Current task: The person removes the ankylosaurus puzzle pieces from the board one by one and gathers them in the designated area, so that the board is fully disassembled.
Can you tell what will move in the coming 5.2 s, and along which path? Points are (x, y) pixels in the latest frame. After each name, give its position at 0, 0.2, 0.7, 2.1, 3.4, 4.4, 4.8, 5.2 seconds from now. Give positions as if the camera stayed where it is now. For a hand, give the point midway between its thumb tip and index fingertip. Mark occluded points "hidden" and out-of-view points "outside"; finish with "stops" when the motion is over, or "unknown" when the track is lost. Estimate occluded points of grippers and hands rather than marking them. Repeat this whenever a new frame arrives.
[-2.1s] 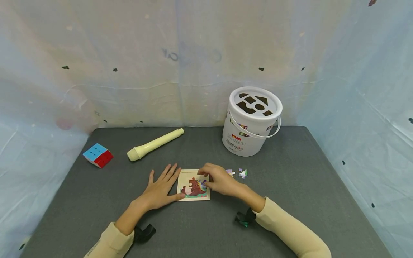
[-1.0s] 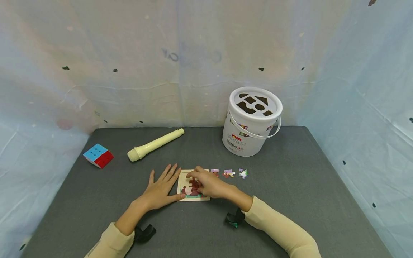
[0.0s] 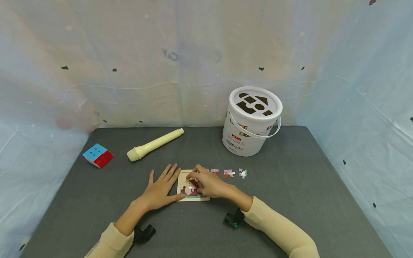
dark red jigsaw piece: (194, 183) (195, 184) (195, 183) (198, 181) (233, 183) (231, 184) stops
right hand: (189, 185) (189, 184) (187, 186) (194, 183) (229, 184) stops

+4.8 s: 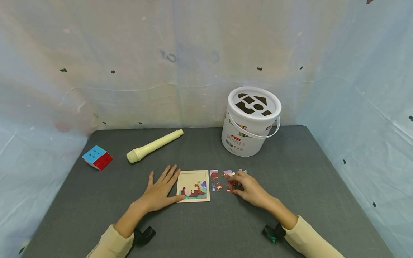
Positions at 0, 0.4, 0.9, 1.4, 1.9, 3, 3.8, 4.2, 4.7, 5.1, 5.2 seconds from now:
blue and multicolored jigsaw piece: (203, 185) (203, 185) (203, 185) (203, 185) (203, 185) (203, 185) (203, 184) (203, 185) (201, 184) (206, 181) (212, 180)
right hand: (227, 188) (228, 187) (229, 185) (209, 185) (195, 185) (195, 187) (194, 190) (194, 189) (196, 187) (201, 182) (207, 181)

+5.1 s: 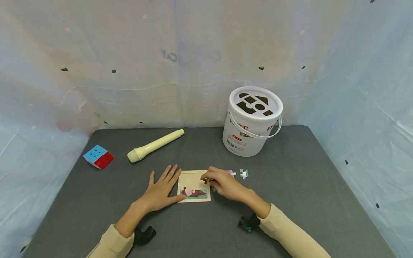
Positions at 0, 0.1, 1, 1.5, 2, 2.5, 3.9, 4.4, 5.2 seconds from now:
blue and multicolored jigsaw piece: (207, 181) (213, 180) (245, 184) (246, 185) stops
right hand: (202, 182) (208, 181) (239, 184) (242, 184) (241, 187) (241, 187) (243, 185) (244, 183) (193, 189)

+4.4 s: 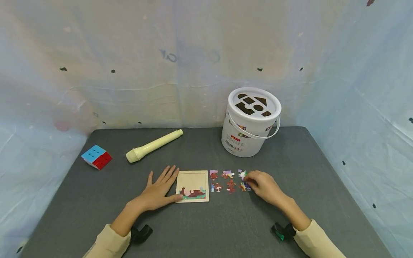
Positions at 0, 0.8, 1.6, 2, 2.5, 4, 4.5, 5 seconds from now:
teal, brown and pink corner jigsaw piece: (184, 193) (184, 193) (183, 194) (183, 195) (182, 193) (185, 190) (186, 190) (206, 186)
right hand: (243, 183) (192, 189) (178, 191) (177, 195) (175, 196) (179, 189) (180, 188) (201, 183)

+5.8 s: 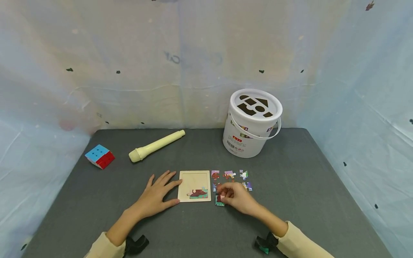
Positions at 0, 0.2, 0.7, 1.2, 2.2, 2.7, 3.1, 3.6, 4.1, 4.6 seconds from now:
right hand: (216, 197) (215, 199) (215, 202) (215, 203) (190, 198) (186, 199) (186, 199) (187, 199) (186, 198) (187, 196)

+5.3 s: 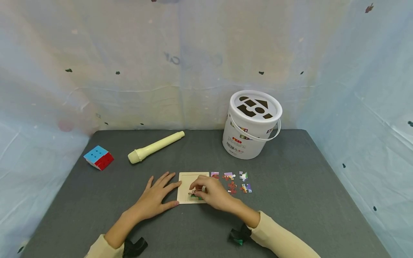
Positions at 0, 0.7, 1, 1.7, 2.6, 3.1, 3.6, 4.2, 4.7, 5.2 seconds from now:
maroon jigsaw piece with teal edge: (197, 192) (230, 189) (235, 193) (237, 195) (237, 200) (237, 203) (236, 203) stops
right hand: (188, 194) (221, 191) (227, 195) (231, 195) (231, 201) (232, 205) (231, 205) (230, 206) (231, 205) (228, 200)

